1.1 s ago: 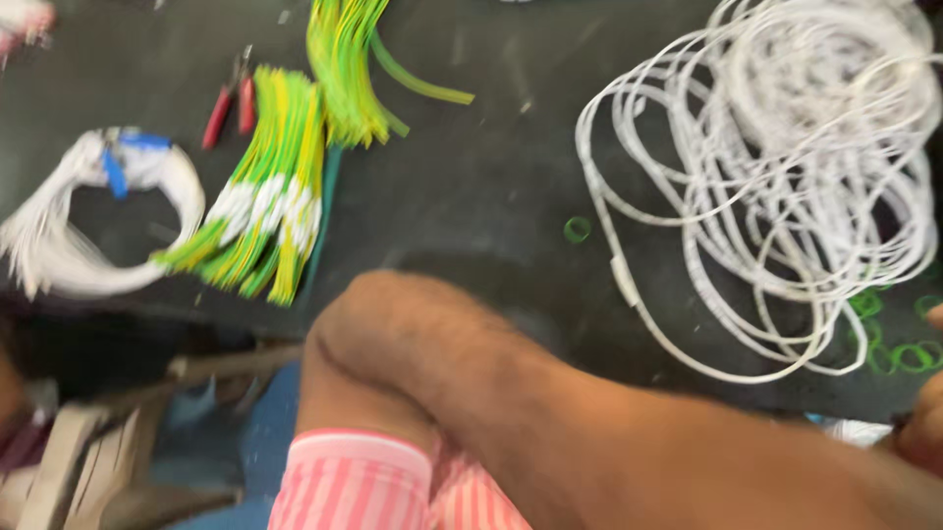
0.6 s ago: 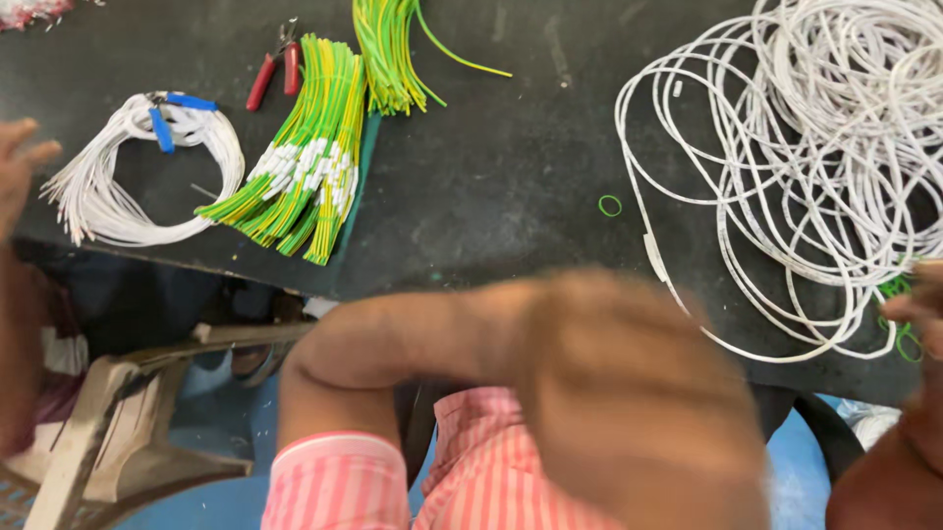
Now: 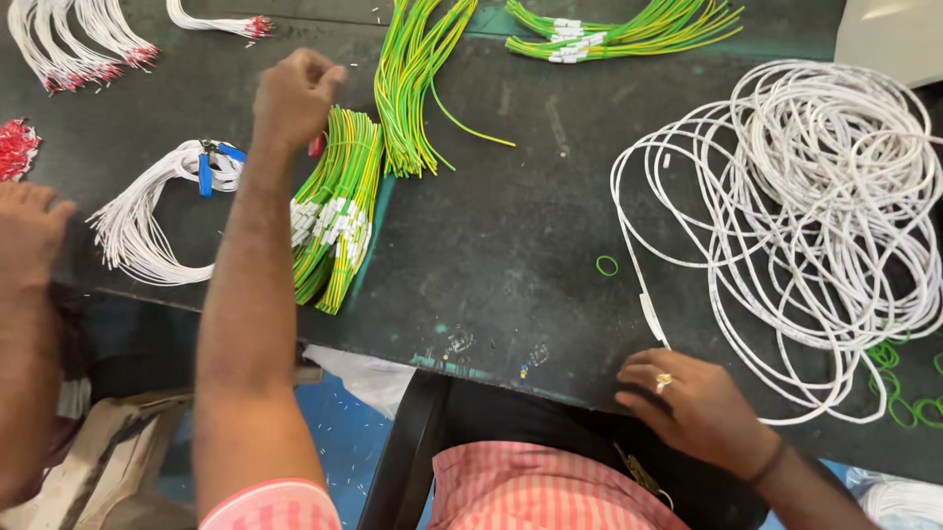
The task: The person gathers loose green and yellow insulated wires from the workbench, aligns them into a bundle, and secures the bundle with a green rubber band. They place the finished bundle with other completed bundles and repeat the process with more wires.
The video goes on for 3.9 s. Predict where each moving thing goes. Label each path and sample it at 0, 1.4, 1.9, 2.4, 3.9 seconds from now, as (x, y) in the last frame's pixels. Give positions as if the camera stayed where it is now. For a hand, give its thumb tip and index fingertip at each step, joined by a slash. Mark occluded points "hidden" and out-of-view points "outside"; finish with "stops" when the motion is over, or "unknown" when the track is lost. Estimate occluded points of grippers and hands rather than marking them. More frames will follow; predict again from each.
bunch of loose green and yellow wires: (410, 74) (437, 75) (379, 26) (543, 118) (500, 330)
left hand: (348, 73)/(337, 75) (452, 37)/(454, 45) outside (565, 91)/(567, 98) (392, 24)/outside
right hand: (619, 400)/(624, 376) (595, 377)/(597, 362) (591, 382)/(595, 368) (520, 267)/(529, 237) (577, 407)/(594, 372)

